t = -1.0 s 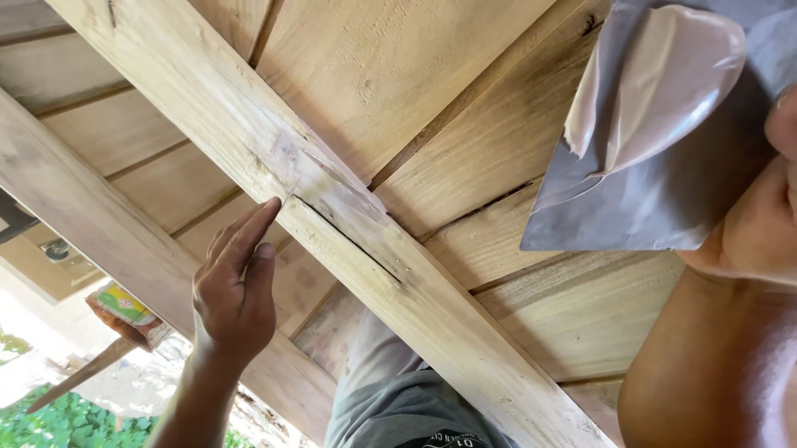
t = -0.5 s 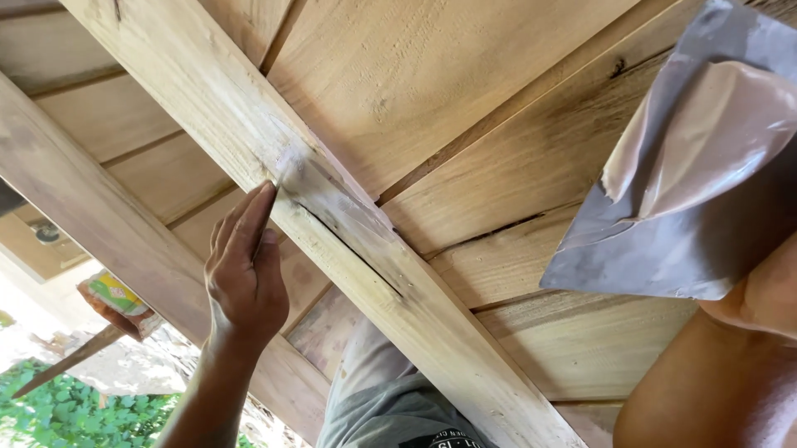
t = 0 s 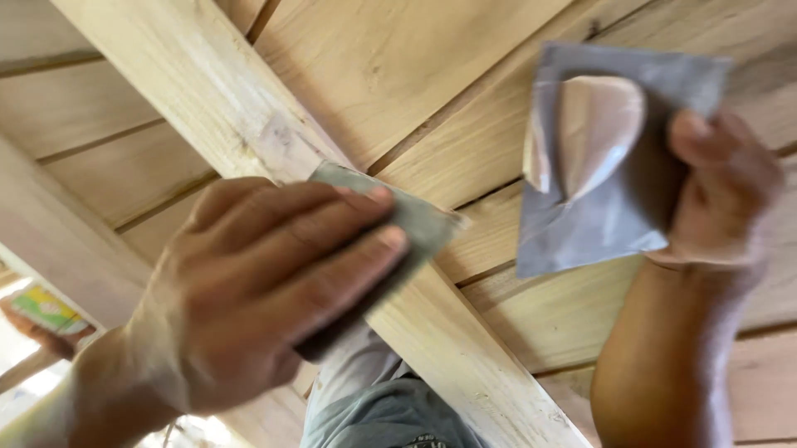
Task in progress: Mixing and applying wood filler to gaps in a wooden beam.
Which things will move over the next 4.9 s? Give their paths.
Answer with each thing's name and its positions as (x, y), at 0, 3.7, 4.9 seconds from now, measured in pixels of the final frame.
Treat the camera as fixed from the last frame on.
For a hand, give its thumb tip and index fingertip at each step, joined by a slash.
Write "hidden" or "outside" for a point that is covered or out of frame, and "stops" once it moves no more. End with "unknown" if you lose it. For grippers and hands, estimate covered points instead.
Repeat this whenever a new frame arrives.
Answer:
metal plate with pink wood filler: (610, 156) (583, 171) (611, 180)
small dark metal scraper: (374, 249) (272, 255) (340, 78)
left hand: (353, 264)/(377, 219) (304, 296)/(312, 275) (329, 97)/(338, 73)
right hand: (755, 108)/(751, 81) (781, 135)/(724, 104) (697, 158)/(633, 129)

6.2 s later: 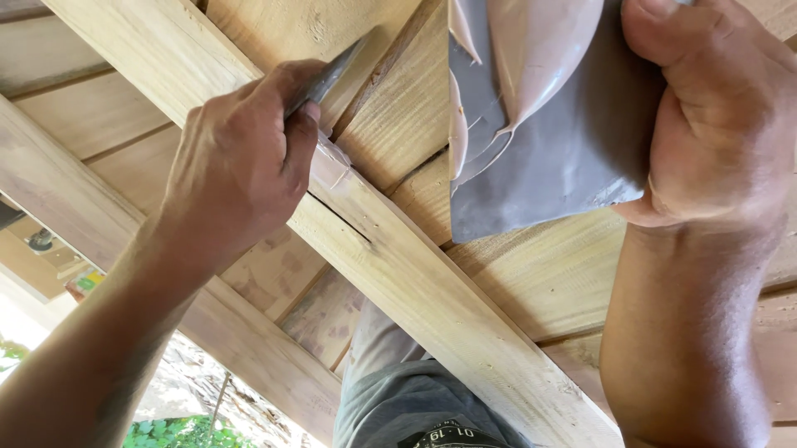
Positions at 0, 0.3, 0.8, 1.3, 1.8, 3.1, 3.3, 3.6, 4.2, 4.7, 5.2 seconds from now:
metal plate with pink wood filler: (543, 84) (535, 83) (539, 82) (541, 88) (544, 87) (638, 50) (651, 44) (573, 236) (599, 324) (595, 294) (648, 310)
small dark metal scraper: (326, 81) (341, 98) (355, 107) (360, 117) (369, 125) (445, 260) (361, 309) (422, 428) (350, 322) (312, 208) (248, 184)
left hand: (315, 100)/(325, 73) (330, 119)/(341, 91) (340, 130)/(355, 100) (349, 141)/(361, 108) (357, 146)/(370, 115) (433, 290)/(452, 237) (358, 333)/(374, 282) (403, 427)/(408, 444) (371, 351)/(349, 321) (295, 229)/(320, 194) (229, 208)/(252, 164)

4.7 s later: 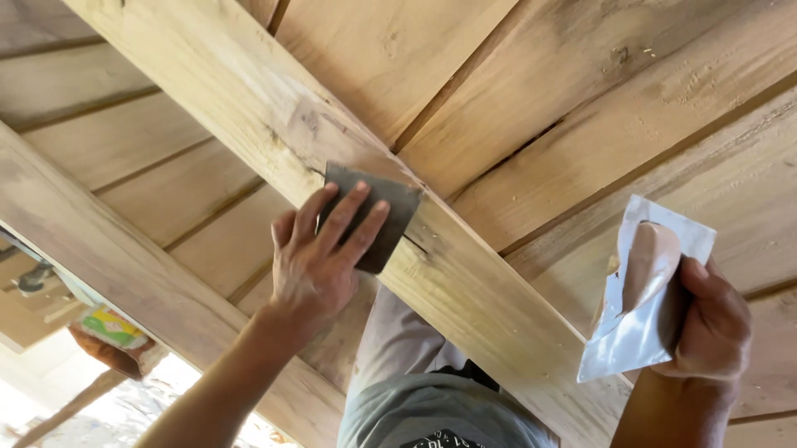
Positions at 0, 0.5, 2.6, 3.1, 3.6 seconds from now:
metal plate with pink wood filler: (645, 289) (682, 305) hidden (661, 249) (678, 234)
small dark metal scraper: (367, 218) (309, 195) (316, 219) (529, 217) (602, 205)
left hand: (347, 241)/(379, 202) (288, 220)/(315, 174) (313, 232)/(324, 198) (513, 283)/(562, 227) (589, 260)/(640, 205)
right hand: (753, 266)/(718, 241) (671, 255)/(657, 238) unknown

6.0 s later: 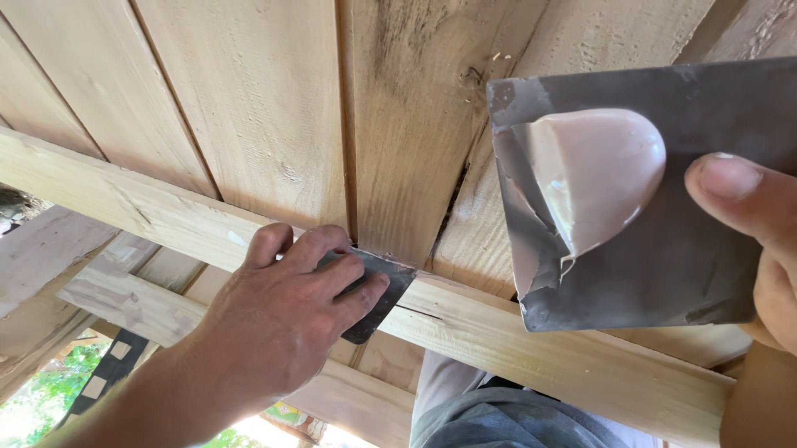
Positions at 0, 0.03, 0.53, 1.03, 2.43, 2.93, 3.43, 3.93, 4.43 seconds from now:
metal plate with pink wood filler: (648, 199) (649, 199) (636, 201) (615, 219) hidden hidden hidden (592, 270) (579, 445)
small dark metal scraper: (365, 292) (365, 292) (358, 309) (318, 368) (195, 313) (185, 306) (153, 302) (209, 424) outside
left hand: (335, 319)/(373, 279) (334, 320)/(373, 279) (327, 345)/(372, 294) (355, 419)/(346, 358) (221, 312)/(195, 301) (195, 318)/(162, 294) (155, 318)/(169, 305) outside/(159, 405) outside
right hand: (696, 163)/(673, 107) (694, 162)/(668, 123) (686, 167)/(654, 132) (668, 170)/(596, 136) unknown

